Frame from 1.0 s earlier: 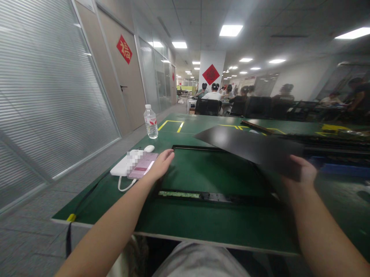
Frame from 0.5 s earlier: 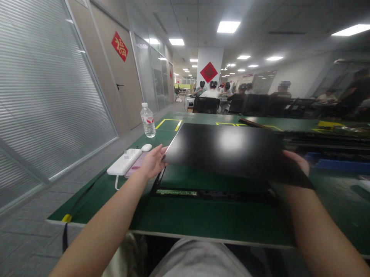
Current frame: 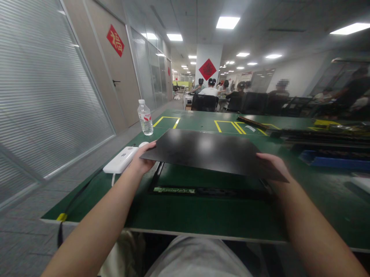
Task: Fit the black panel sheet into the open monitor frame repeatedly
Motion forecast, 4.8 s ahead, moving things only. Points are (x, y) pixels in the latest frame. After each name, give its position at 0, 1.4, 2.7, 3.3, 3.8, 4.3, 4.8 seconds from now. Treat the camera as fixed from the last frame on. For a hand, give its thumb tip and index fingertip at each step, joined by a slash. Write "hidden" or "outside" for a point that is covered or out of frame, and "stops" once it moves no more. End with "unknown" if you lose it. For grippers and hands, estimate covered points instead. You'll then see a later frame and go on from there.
black panel sheet: (211, 151) (203, 155) (204, 157) (205, 158) (205, 160) stops
left hand: (158, 144)/(161, 141) (162, 148)/(164, 142) (169, 153)/(168, 149) (169, 154)/(170, 149) (169, 157)/(171, 153) (170, 159)/(171, 152) (171, 159)/(170, 153)
right hand: (255, 157)/(251, 156) (251, 161)/(251, 159) (254, 162)/(253, 160) (254, 162)/(252, 162) stops

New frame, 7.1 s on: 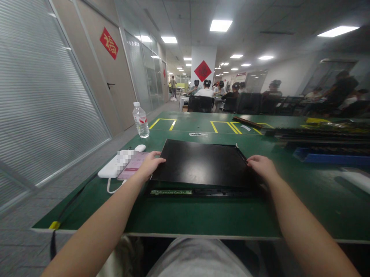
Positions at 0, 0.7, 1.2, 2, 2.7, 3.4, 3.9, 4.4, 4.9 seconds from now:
left hand: (166, 161)/(164, 154) (166, 160)/(167, 154) (165, 165)/(164, 161) (166, 167)/(165, 165) (166, 167)/(165, 164) (169, 185)/(177, 168) (164, 189)/(177, 169) (165, 186)/(177, 169) (167, 185)/(175, 169)
right hand: (250, 164)/(247, 162) (252, 164)/(248, 161) (252, 164)/(248, 161) (252, 164)/(248, 161) (251, 164)/(248, 161) (243, 166)/(235, 160) (241, 167)/(235, 164) stops

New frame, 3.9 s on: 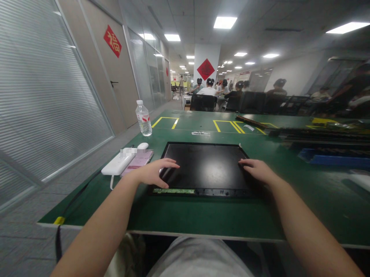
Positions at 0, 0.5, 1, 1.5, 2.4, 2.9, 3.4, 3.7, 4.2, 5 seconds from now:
left hand: (166, 188)/(179, 168) (167, 185)/(180, 168) (169, 183)/(178, 167) (161, 162)/(167, 161) (160, 164)/(166, 159) (160, 164)/(166, 158) (160, 163)/(167, 158) (160, 164)/(168, 159) (160, 163)/(167, 158) (162, 164)/(167, 154)
right hand: (244, 167)/(237, 163) (244, 167)/(238, 164) (245, 165)/(238, 163) (253, 166)/(248, 163) (254, 169)/(247, 165) stops

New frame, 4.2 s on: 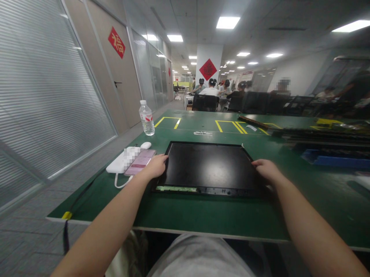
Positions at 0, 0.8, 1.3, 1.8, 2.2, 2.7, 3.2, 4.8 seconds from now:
black panel sheet: (208, 164) (207, 163) (207, 161) (207, 161) (207, 161) (207, 160) (208, 159) (216, 150)
left hand: (163, 162)/(169, 157) (165, 163)/(170, 153) (169, 159)/(168, 147) (171, 160)/(169, 151) (173, 159)/(170, 149) (172, 158)/(169, 148) (171, 156)/(170, 146) (167, 148)/(169, 138)
right hand: (255, 170)/(249, 166) (257, 170)/(250, 165) (257, 170)/(251, 164) (257, 170)/(250, 165) (257, 170)/(250, 165) (256, 169)/(250, 165) (256, 169)/(250, 165) (266, 150)/(261, 146)

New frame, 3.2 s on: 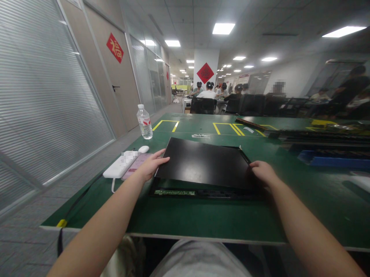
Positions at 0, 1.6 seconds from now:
black panel sheet: (206, 162) (214, 153)
left hand: (169, 159)/(168, 150) (164, 152)/(167, 141)
right hand: (254, 171)/(248, 167) (262, 152)/(258, 148)

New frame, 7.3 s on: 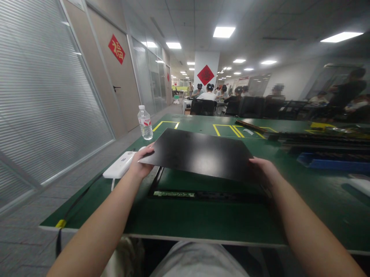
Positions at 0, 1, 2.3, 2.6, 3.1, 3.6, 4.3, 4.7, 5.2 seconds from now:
black panel sheet: (203, 154) (203, 158) (204, 160) (205, 161) (205, 162) (205, 164) stops
left hand: (155, 150)/(160, 140) (162, 153)/(164, 146) (167, 158)/(165, 151) (167, 160)/(165, 152) (168, 159)/(165, 154) (170, 163)/(166, 156) (170, 165)/(166, 158) stops

